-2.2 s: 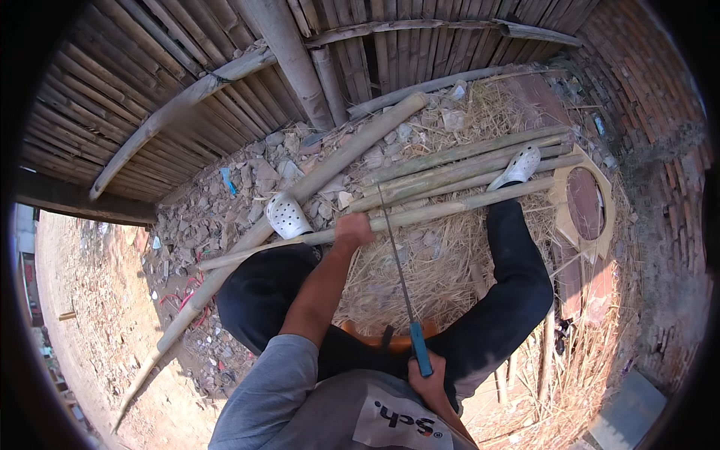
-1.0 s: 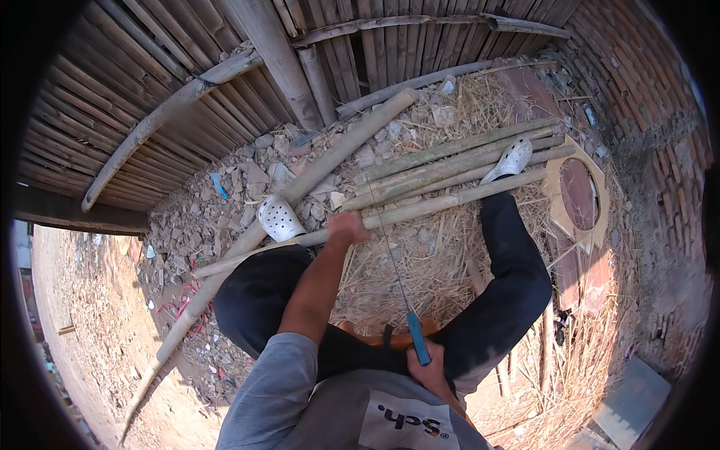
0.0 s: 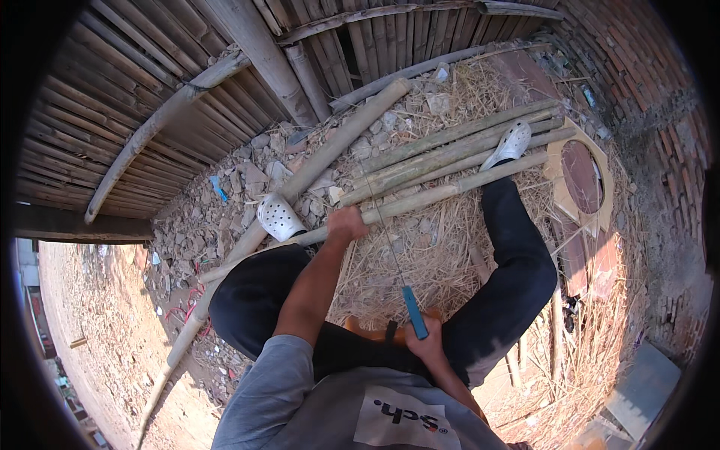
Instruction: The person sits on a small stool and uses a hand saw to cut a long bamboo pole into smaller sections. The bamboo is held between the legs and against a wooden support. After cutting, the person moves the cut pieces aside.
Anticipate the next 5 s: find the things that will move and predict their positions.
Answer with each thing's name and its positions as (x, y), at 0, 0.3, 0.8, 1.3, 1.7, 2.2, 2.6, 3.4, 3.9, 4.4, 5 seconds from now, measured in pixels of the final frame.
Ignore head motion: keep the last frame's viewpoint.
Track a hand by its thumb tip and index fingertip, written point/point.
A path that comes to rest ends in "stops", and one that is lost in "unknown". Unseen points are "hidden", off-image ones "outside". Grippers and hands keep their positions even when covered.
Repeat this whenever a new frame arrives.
hand saw with teal handle: (402, 277) (412, 308) (407, 298) (403, 285) (408, 298) (399, 261) (402, 262) (405, 283) (401, 263) (413, 249) (397, 267)
right hand: (405, 319)/(410, 323) (416, 347)/(419, 350) (412, 337)/(418, 344) (406, 327)/(411, 330) (415, 336)/(420, 343) (406, 309)/(413, 317) (411, 313)/(415, 318) (411, 324)/(417, 331) (408, 310)/(412, 316) (420, 300)/(422, 305) (409, 315)/(410, 318)

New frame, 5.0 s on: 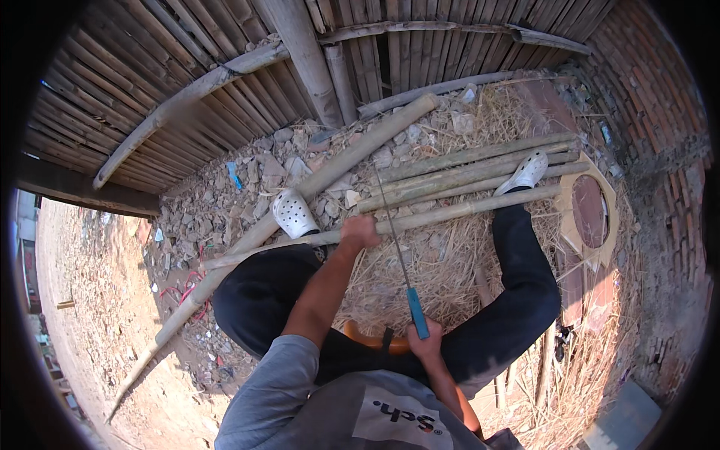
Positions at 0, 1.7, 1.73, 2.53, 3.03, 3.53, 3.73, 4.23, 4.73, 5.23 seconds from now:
hand saw with teal handle: (406, 277) (398, 279) (399, 278) (404, 285) (402, 268) (400, 270) (399, 264) (402, 285) (397, 243) (402, 280)
right hand: (412, 325)/(412, 328) (401, 321)/(404, 326) (400, 325)/(403, 330) (407, 328)/(411, 334) (405, 307)/(409, 312) (401, 314)/(405, 320) (397, 308)/(402, 312) (402, 325)/(405, 333) (396, 292)/(399, 297) (399, 317)/(402, 322)

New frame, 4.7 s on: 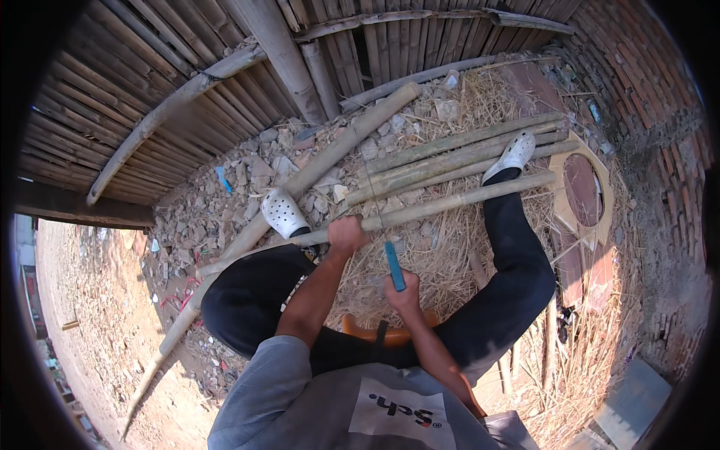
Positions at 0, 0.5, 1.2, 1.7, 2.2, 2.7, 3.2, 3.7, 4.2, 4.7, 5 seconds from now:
hand saw with teal handle: (386, 234) (394, 271) (390, 260) (394, 256) (387, 224) (390, 263) (395, 272) (411, 252) (529, 243) (554, 285) (562, 278)
slim bamboo pole: (380, 220) (380, 223) (380, 227) (382, 225) (385, 221) (378, 219) (378, 225) (304, 232) (311, 178) (444, 186) (444, 186)
left hand: (365, 234)/(360, 227) (363, 234)/(358, 225) (365, 236)/(361, 227) (368, 238)/(362, 228) (368, 234)/(363, 225) (364, 230)/(358, 221) (364, 237)/(359, 229) (369, 232)/(368, 221) (376, 158)/(377, 134) (544, 139)/(519, 99) (424, 231)/(419, 186)
right hand: (389, 283)/(393, 288) (394, 307)/(397, 313) (394, 303)/(397, 310) (396, 297)/(401, 307) (389, 274)/(394, 281) (395, 307)/(400, 316) (399, 316)/(404, 325) (420, 294)/(423, 303) (506, 336)/(500, 342) (524, 350)/(518, 359) (531, 351)/(527, 356)

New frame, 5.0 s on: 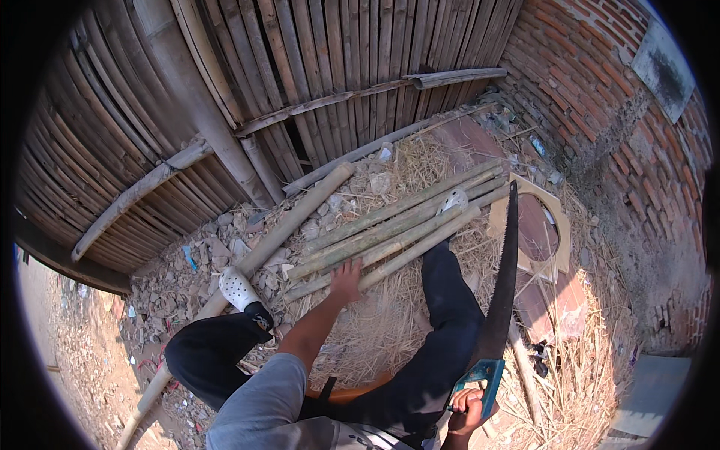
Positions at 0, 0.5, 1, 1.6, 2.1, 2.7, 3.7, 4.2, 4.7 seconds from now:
hand saw with teal handle: (496, 321) (526, 316) (574, 363) (528, 346) (404, 257) (223, 267) (207, 269) (188, 261) (192, 270)
slim bamboo pole: (377, 253) (369, 260) (477, 249) (501, 295) (429, 274) stops
short slim bamboo section: (419, 249) (423, 247) (496, 271) (438, 322) stops
pair of bamboo sections: (396, 231) (396, 231) (396, 231) (396, 231) (396, 231) (396, 231) (405, 232) (387, 229) (478, 292)
left hand: (368, 298)/(359, 257) (364, 286)/(360, 261) (461, 272)/(487, 244) (503, 270)/(511, 261) (391, 312)/(393, 296) (236, 308)/(247, 285) (212, 301)/(219, 282) (198, 290)/(203, 265) (204, 296)/(211, 268)
right hand: (473, 395)/(471, 400) (489, 392)/(484, 407) (515, 445)/outside (492, 415)/(487, 421) (392, 317)/(401, 322) (356, 279)/(359, 272) (399, 226)/(415, 243) (398, 210)/(400, 212) (496, 277)/(493, 283)

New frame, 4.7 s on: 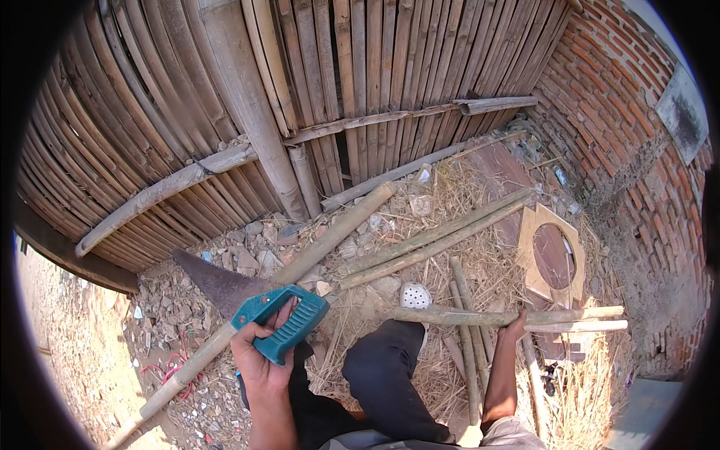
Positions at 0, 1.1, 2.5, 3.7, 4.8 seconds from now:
hand saw with teal handle: (248, 301) (270, 292) (292, 302) (319, 303) (471, 384)
pair of bamboo sections: (509, 319) (492, 334) stops
pair of greenish bamboo sections: (439, 238) (431, 243) (488, 288) (529, 352) (533, 357)
left hand: (265, 332)/(270, 299) (281, 335)/(275, 314) (284, 323)/(300, 294) (322, 333)/(328, 306) (244, 341)/(243, 330)
right hand: (524, 306)/(518, 310) (407, 240)/(437, 261) (485, 282)/(492, 284) (536, 329)/(530, 329) (476, 419)/(478, 417)

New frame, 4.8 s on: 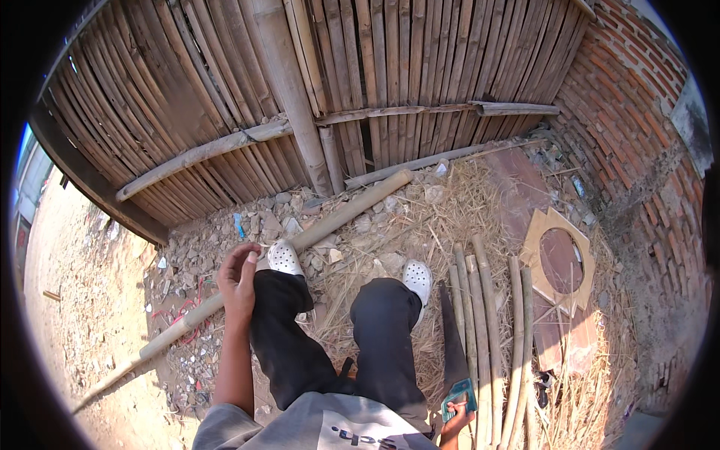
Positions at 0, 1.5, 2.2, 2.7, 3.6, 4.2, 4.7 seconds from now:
hand saw with teal handle: (456, 366) (422, 292) stops
long thick bamboo pole: (266, 264) (298, 277) (313, 253) (294, 285) (311, 287) (348, 285) (342, 268)
left hand: (250, 255)/(252, 248) (182, 343)/(191, 335) (200, 344)/(204, 327) (180, 364)/(188, 356) (223, 337)/(236, 329) (213, 333)/(227, 333) (215, 322)/(228, 325)
right hand: (457, 405)/(458, 403) (348, 251)/(333, 240) (432, 206)/(424, 188) (434, 231)/(425, 213) (364, 273)/(352, 259) (377, 283)/(366, 267) (388, 250)/(384, 233)

